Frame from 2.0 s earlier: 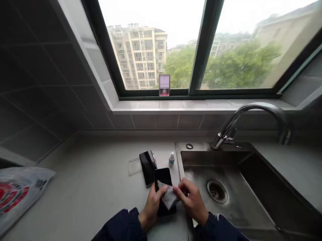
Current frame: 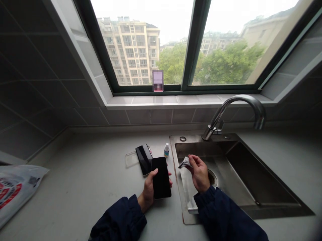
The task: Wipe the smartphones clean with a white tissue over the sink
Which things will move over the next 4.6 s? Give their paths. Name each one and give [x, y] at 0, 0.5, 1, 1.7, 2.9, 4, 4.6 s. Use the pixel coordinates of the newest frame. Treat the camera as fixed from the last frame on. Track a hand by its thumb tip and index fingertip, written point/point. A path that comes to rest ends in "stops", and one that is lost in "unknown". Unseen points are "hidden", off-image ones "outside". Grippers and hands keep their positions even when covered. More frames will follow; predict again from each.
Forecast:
lilac smartphone with black screen: [161, 177] [163, 183] [163, 181] [164, 182] [177, 179] [177, 185] [178, 185]
white tissue: [185, 163] [168, 176] [163, 182] [164, 177] [174, 173] [178, 170] [178, 171]
left hand: [157, 168]/[168, 169] [162, 169]/[169, 174] [156, 165]/[169, 173] [158, 168]/[163, 169] [171, 165]/[179, 165] [169, 167]/[181, 165] [172, 168]/[181, 165]
right hand: [189, 158]/[188, 154] [172, 183]/[167, 177] [165, 218]/[156, 187] [167, 198]/[161, 178] [179, 187]/[173, 174] [181, 183]/[175, 169] [182, 184]/[175, 171]

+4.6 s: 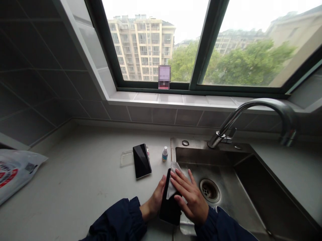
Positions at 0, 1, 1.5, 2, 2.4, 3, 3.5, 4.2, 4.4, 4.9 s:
white tissue: [174, 180] [173, 182] [173, 182] [173, 181] [170, 191] [166, 198] [174, 180] [171, 185] [174, 181] [174, 182]
left hand: [167, 176]/[179, 174] [163, 171]/[178, 174] [164, 171]/[178, 174] [164, 171]/[178, 174] [164, 172]/[179, 180] [161, 169]/[181, 182] [162, 171]/[179, 171] stops
right hand: [176, 196]/[170, 179] [174, 201]/[168, 183] [175, 198]/[169, 183] [175, 197]/[169, 182] [174, 208]/[166, 198] [167, 224]/[160, 202] [175, 197]/[170, 181] [175, 198]/[168, 187] [177, 193]/[169, 183] [178, 194]/[170, 183]

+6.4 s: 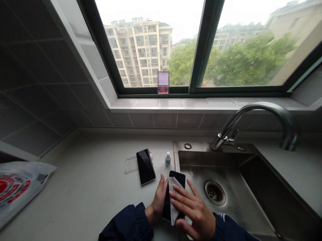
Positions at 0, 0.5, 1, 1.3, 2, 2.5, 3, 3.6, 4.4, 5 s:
lilac smartphone with black screen: [175, 196] [176, 202] [177, 207] [177, 207] [177, 211] [177, 208] [178, 210] [174, 206] [173, 195] [174, 197]
white tissue: [175, 197] [178, 187] [184, 187] [185, 187] [182, 188] [188, 183] [184, 184] [179, 186] [170, 208] [169, 211]
right hand: [179, 222]/[171, 201] [184, 200]/[179, 182] [190, 191]/[184, 181] [193, 187]/[184, 180] [191, 193]/[182, 179] [191, 188]/[185, 181] unknown

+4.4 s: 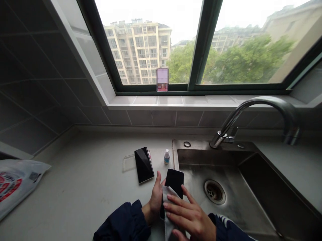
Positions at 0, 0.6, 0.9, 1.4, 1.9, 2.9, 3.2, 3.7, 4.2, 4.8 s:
lilac smartphone with black screen: [173, 195] [174, 196] [175, 201] [175, 198] [176, 203] [176, 203] [174, 201] [170, 195] [173, 196] [173, 197]
white tissue: [169, 208] [168, 211] [177, 185] [171, 196] [177, 181] [173, 188] [179, 181] [174, 207] [176, 198] [177, 189]
left hand: [161, 171]/[178, 181] [160, 172]/[179, 181] [163, 173]/[182, 177] [163, 173]/[181, 180] [166, 176]/[185, 179] [165, 175]/[184, 181] [165, 174]/[184, 176] [165, 171]/[181, 180] [166, 171]/[180, 180] [165, 172]/[182, 179]
right hand: [177, 231]/[168, 217] outside/[164, 221] [180, 207]/[173, 189] [175, 220]/[168, 200] [177, 209]/[175, 184] [177, 212]/[171, 192] [183, 198]/[178, 181] [180, 225]/[172, 209] [182, 209]/[173, 200] [184, 200]/[176, 191]

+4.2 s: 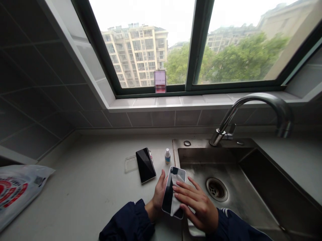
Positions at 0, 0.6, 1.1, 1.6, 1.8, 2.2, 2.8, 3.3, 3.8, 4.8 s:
white tissue: [177, 194] [178, 185] [179, 182] [179, 181] [179, 181] [179, 181] [179, 181] [179, 181] [177, 188] [171, 194]
left hand: [166, 168]/[180, 177] [166, 169]/[182, 175] [166, 170]/[188, 178] [166, 171]/[187, 177] [166, 171]/[186, 176] [166, 172]/[187, 178] [166, 172]/[186, 179] [165, 171]/[185, 177] [167, 169]/[182, 176] [166, 170]/[183, 180]
right hand: [183, 204]/[174, 196] [185, 196]/[176, 188] [185, 193]/[177, 181] [185, 194]/[177, 180] [185, 194]/[177, 181] [185, 194]/[177, 181] [184, 193]/[177, 181] [184, 194]/[177, 181] [182, 203]/[174, 188] [176, 223]/[169, 197]

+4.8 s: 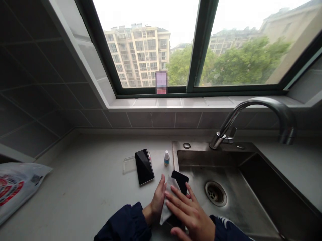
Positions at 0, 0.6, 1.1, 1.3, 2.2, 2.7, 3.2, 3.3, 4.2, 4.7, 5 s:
lilac smartphone with black screen: [177, 199] [175, 201] [173, 194] [171, 192] [170, 187] [178, 175] [173, 183] [173, 182] [174, 192] stops
white tissue: [170, 198] [179, 182] [175, 189] [171, 201] [184, 203] [200, 176] [189, 189] [187, 192] [191, 180] [176, 197] [175, 199]
left hand: [165, 173]/[182, 184] [168, 175]/[184, 178] [168, 178]/[176, 183] [167, 177]/[179, 184] [162, 176]/[171, 170] [175, 186]/[175, 180] [177, 198]/[171, 170] [175, 195]/[171, 169] [167, 176]/[188, 189] [169, 176]/[185, 183] [169, 177]/[184, 181]
right hand: [173, 229]/[167, 202] [183, 197]/[178, 181] [177, 214]/[171, 193] [174, 221]/[167, 204] [191, 210]/[182, 200] [192, 183]/[191, 175] [186, 186]/[183, 181] [185, 186]/[182, 183] [192, 191]/[187, 180] [181, 217]/[170, 206] [180, 211]/[172, 199]

